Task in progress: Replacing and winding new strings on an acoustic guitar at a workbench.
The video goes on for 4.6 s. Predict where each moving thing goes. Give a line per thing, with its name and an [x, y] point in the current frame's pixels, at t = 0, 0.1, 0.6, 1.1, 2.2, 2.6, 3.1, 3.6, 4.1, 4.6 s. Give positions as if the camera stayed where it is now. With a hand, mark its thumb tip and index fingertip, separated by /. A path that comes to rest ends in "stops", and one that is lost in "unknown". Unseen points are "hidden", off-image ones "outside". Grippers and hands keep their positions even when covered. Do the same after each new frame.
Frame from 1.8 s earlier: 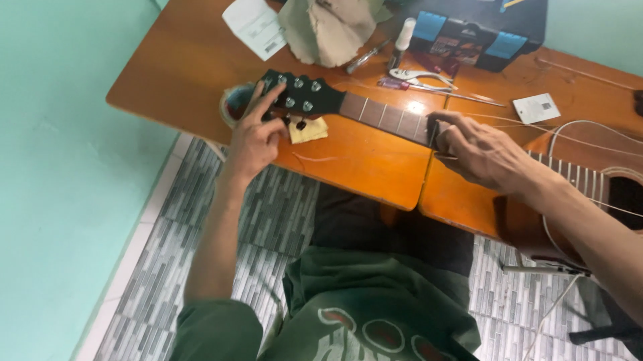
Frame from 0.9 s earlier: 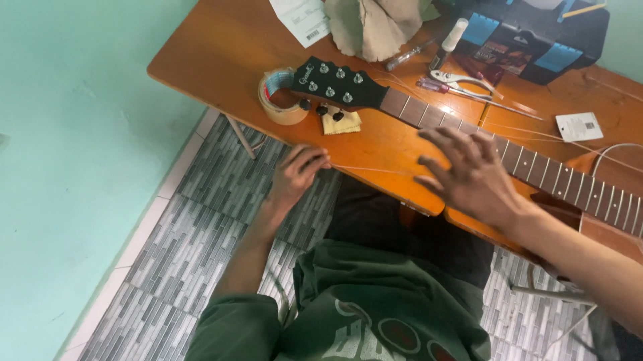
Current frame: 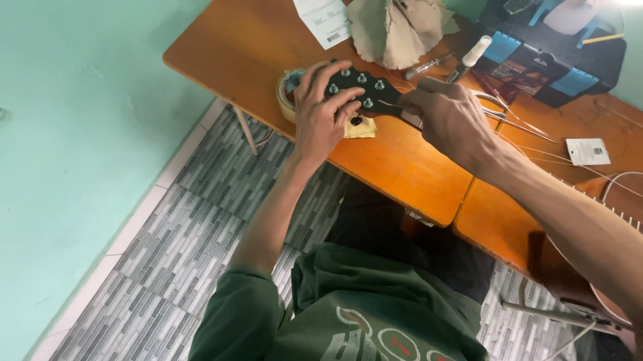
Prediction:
bronze guitar string: [402, 108] [395, 109] [491, 130] [506, 136] [516, 164] [583, 203] outside [629, 228] [624, 227] [617, 226]
left hand: [361, 102]/[360, 87] [360, 102]/[360, 87] [361, 103]/[362, 96] [360, 104]/[367, 93] [363, 97]/[362, 94] [367, 124]/[354, 116] [354, 116]/[362, 131] [358, 116]/[366, 132] [366, 122]/[359, 136] [356, 118]/[363, 136]
right hand: [407, 106]/[401, 103] [396, 109]/[394, 102] [394, 105]/[391, 101] [389, 105]/[386, 101] stops

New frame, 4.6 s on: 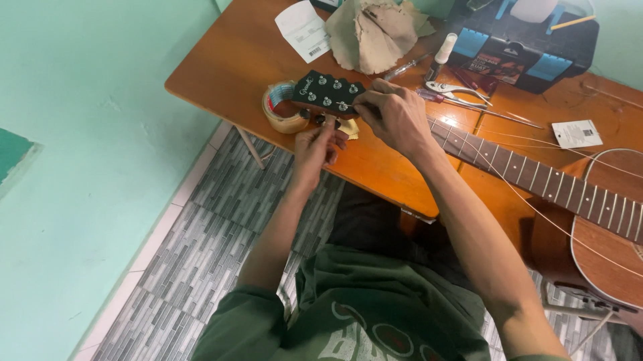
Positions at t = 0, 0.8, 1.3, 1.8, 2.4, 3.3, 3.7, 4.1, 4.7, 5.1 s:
left hand: [333, 124]/[343, 140] [343, 129]/[329, 126] [342, 126]/[329, 121] [344, 130]/[335, 122] [348, 130]/[325, 134] [331, 124]/[345, 139] [340, 127]/[333, 126] [340, 125]/[330, 125] [339, 127]/[330, 128] [334, 122]/[341, 135]
right hand: [358, 110]/[360, 109] [359, 111]/[362, 107] [360, 108]/[366, 106] [358, 109]/[365, 106] [358, 109]/[365, 107] [361, 123]/[350, 105] stops

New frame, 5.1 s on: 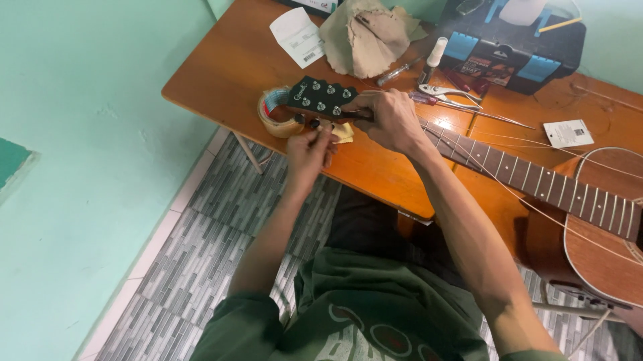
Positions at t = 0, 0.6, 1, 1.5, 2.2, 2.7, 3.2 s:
bronze guitar string: [510, 191] [509, 189] [510, 190] [522, 145] [528, 155] stops
left hand: [328, 125]/[335, 137] [331, 127]/[327, 134] [330, 124]/[337, 138] [334, 123]/[330, 144] [336, 134]/[332, 120] [332, 130]/[329, 129] [327, 125]/[335, 141]

